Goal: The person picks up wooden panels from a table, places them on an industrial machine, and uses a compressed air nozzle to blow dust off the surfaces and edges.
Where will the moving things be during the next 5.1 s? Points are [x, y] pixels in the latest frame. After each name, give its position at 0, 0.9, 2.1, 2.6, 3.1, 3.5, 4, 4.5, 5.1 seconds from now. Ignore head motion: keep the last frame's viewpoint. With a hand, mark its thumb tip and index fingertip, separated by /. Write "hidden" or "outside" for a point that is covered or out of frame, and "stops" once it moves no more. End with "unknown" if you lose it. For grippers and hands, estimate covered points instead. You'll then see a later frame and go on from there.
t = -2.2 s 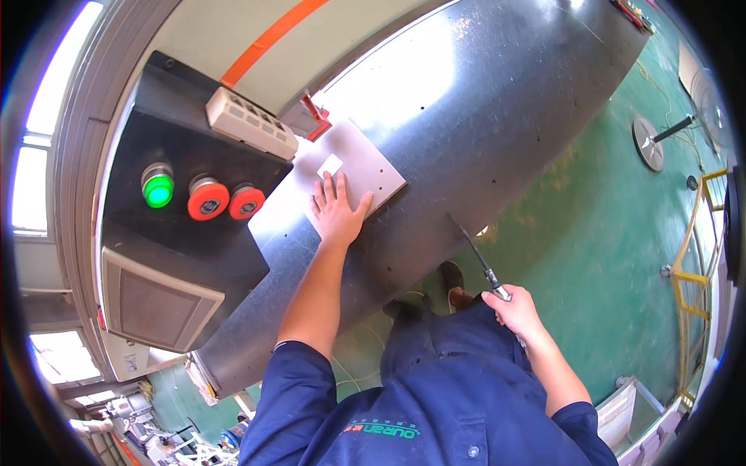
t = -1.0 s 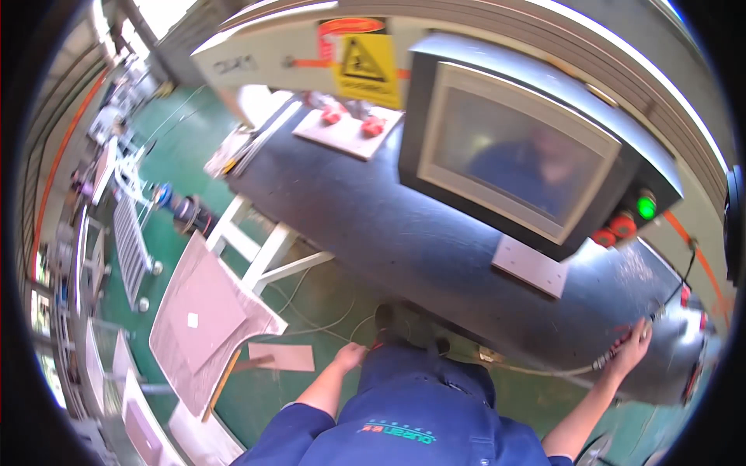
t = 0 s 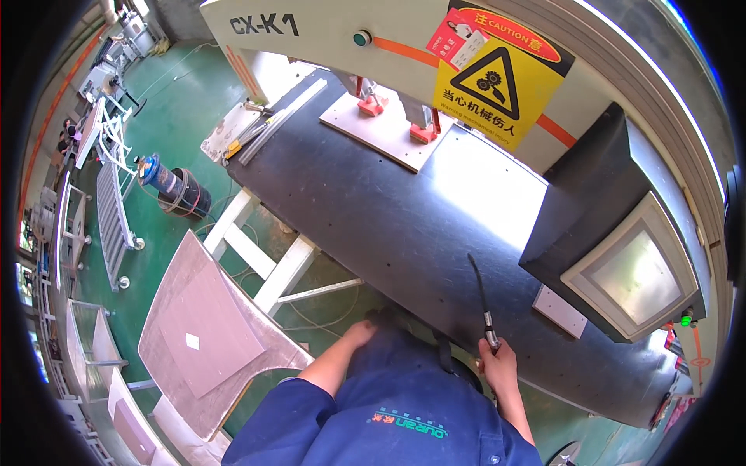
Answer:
compressed air nozzle: [488, 326] [467, 310] [450, 313] [466, 314] [464, 318] [485, 344] [602, 417] [644, 367] [639, 360]
small drilled wooden panel: [387, 128] [387, 128] [380, 129] [379, 128] [382, 130] [383, 134] [387, 201] [385, 237] [384, 249]
left hand: [376, 327]/[372, 326] [398, 239]/[391, 235] [405, 188]/[402, 158] [405, 187]/[402, 158] [408, 177]/[399, 155] [402, 169]/[389, 147] [400, 249]/[385, 221] [372, 281]/[343, 270] [373, 288]/[376, 284]
right hand: [481, 342]/[486, 353] [460, 326]/[465, 337] [443, 331]/[450, 342] [456, 330]/[460, 343] [454, 335]/[459, 345] [470, 355]/[470, 364] [591, 414]/[581, 417] [640, 360]/[629, 371] [633, 354]/[618, 363]

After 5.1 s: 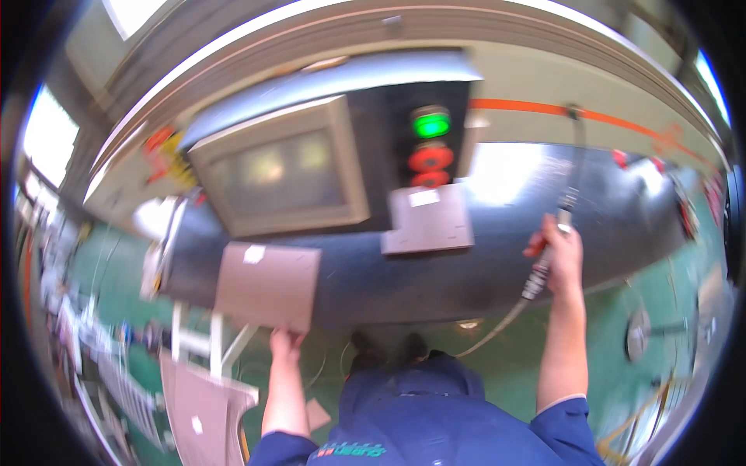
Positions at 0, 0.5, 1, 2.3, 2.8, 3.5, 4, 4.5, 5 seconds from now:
compressed air nozzle: [567, 212] [471, 300] [348, 378] outside outside outside outside [336, 413] [283, 360]
small drilled wooden panel: [268, 285] [253, 363] outside hidden hidden hidden hidden hidden hidden
wide drilled wooden panel: [205, 417] [205, 417] [205, 417] [205, 417] [205, 417] [205, 417] [205, 417] [208, 405] [232, 388]
left hand: [285, 318]/[291, 314] [295, 377]/[294, 367] outside unknown
right hand: [549, 214]/[542, 235] [463, 319]/[469, 324] [358, 389]/[367, 387] outside outside outside outside [330, 428]/[338, 428] [289, 382]/[293, 377]

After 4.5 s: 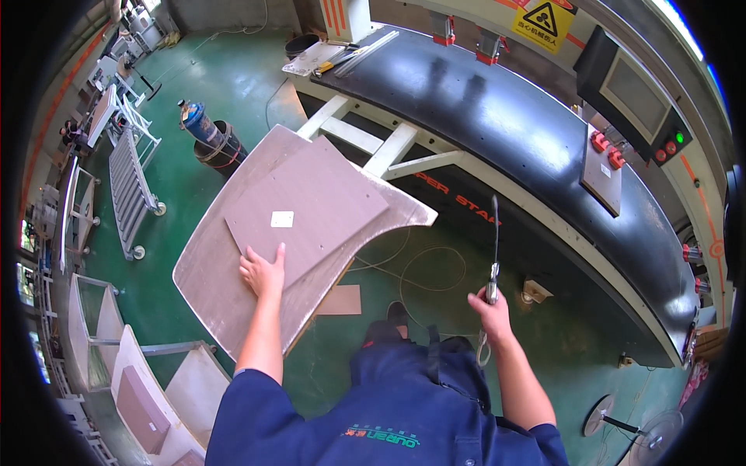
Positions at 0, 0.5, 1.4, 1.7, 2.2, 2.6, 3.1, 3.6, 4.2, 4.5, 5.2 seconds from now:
compressed air nozzle: [493, 280] [452, 208] [512, 200] [522, 199] [525, 199] [524, 208] [526, 211] [530, 207] [531, 210] [530, 213] [534, 227]
wide drilled wooden panel: [305, 212] [380, 201] [475, 144] [473, 139] [464, 138] [470, 133] [449, 94] [444, 74] [460, 67] stops
left hand: [281, 248]/[244, 248] [336, 248]/[299, 233] [421, 145]/[410, 131] [437, 126]/[428, 104] [509, 140]/[504, 123] [460, 167]/[454, 143] [442, 117]/[437, 98] [445, 98]/[432, 80] [452, 69]/[441, 62] [464, 15]/outside [469, 17]/outside
right hand: [469, 297]/[479, 299] [441, 232]/[452, 229] [505, 212]/[510, 212] [507, 212]/[512, 212] [511, 204]/[515, 209] [523, 212]/[527, 227] [521, 217]/[523, 229] [526, 211]/[528, 225] [524, 214]/[528, 226] [523, 218]/[526, 230] [528, 231]/[529, 244]

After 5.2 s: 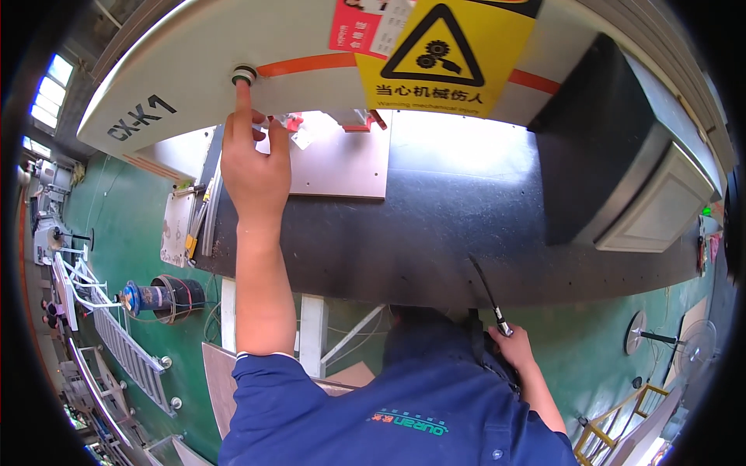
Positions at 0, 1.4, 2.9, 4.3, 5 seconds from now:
compressed air nozzle: [499, 317] [564, 363] [572, 344] [589, 327] [564, 327]
small drilled wooden panel: hidden [575, 248] [556, 254] [535, 267] [448, 462]
left hand: [280, 125]/[247, 84] [553, 273]/[558, 247] [565, 231]/[558, 211] [533, 305]/[522, 301] outside
right hand: [492, 329]/[497, 338] [556, 371]/[555, 381] [568, 352]/[564, 360] [587, 338]/[591, 344] [556, 340]/[564, 345]

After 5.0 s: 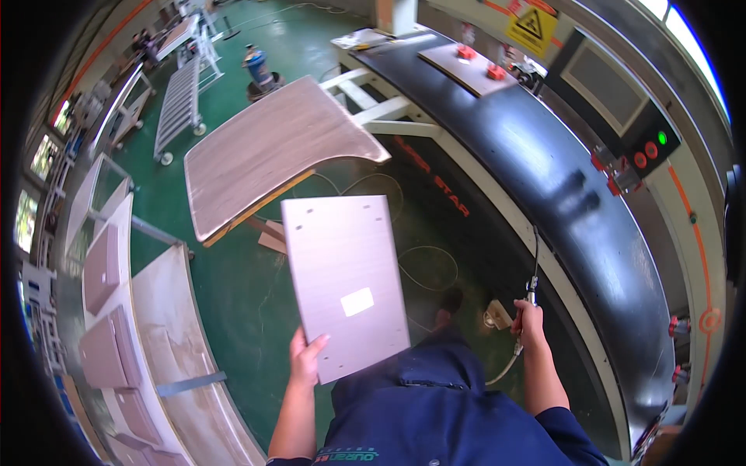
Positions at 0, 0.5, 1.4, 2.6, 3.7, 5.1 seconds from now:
compressed air nozzle: [533, 288] [454, 252] [316, 259] [242, 256] [256, 245] [330, 296]
small drilled wooden panel: [345, 285] [222, 362] [121, 389] [134, 413] stops
left hand: [325, 338]/[322, 321] [245, 395]/[243, 388] [143, 417]/[148, 415] outside [174, 455]/[177, 457] outside
right hand: [517, 301]/[521, 313] [444, 264]/[452, 268] [326, 268]/[329, 266] [245, 265]/[248, 262] [265, 259]/[268, 254] [342, 308]/[349, 310]

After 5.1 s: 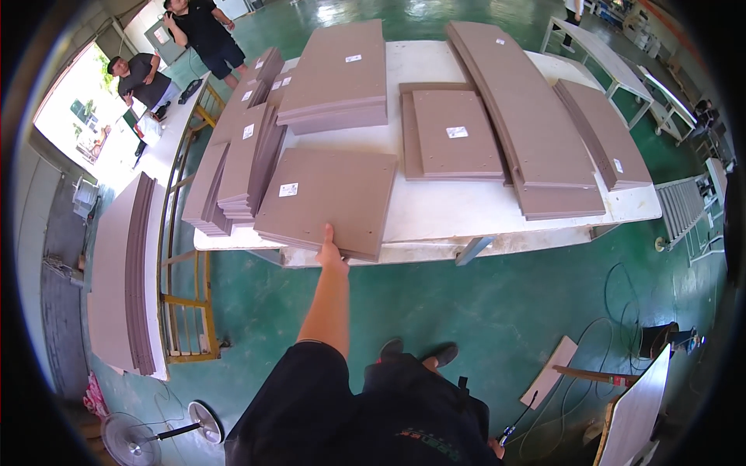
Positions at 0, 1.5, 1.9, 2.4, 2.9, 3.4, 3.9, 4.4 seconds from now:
compressed air nozzle: [508, 431] [473, 297] [538, 405] outside outside outside [582, 464] outside
wide drilled wooden panel: [329, 198] [361, 283] [529, 354] [588, 444] [592, 451] [622, 442] [617, 454] outside
left hand: [330, 223]/[329, 237] [290, 314]/[300, 291] [433, 321]/[453, 300] [563, 407]/[563, 405] [581, 425]/[572, 426] [617, 403]/[615, 389] [608, 420]/[619, 401] outside
right hand: [494, 437]/[490, 443] [465, 307]/[444, 304] [526, 407]/[527, 386] outside outside outside [587, 459]/[576, 461] outside

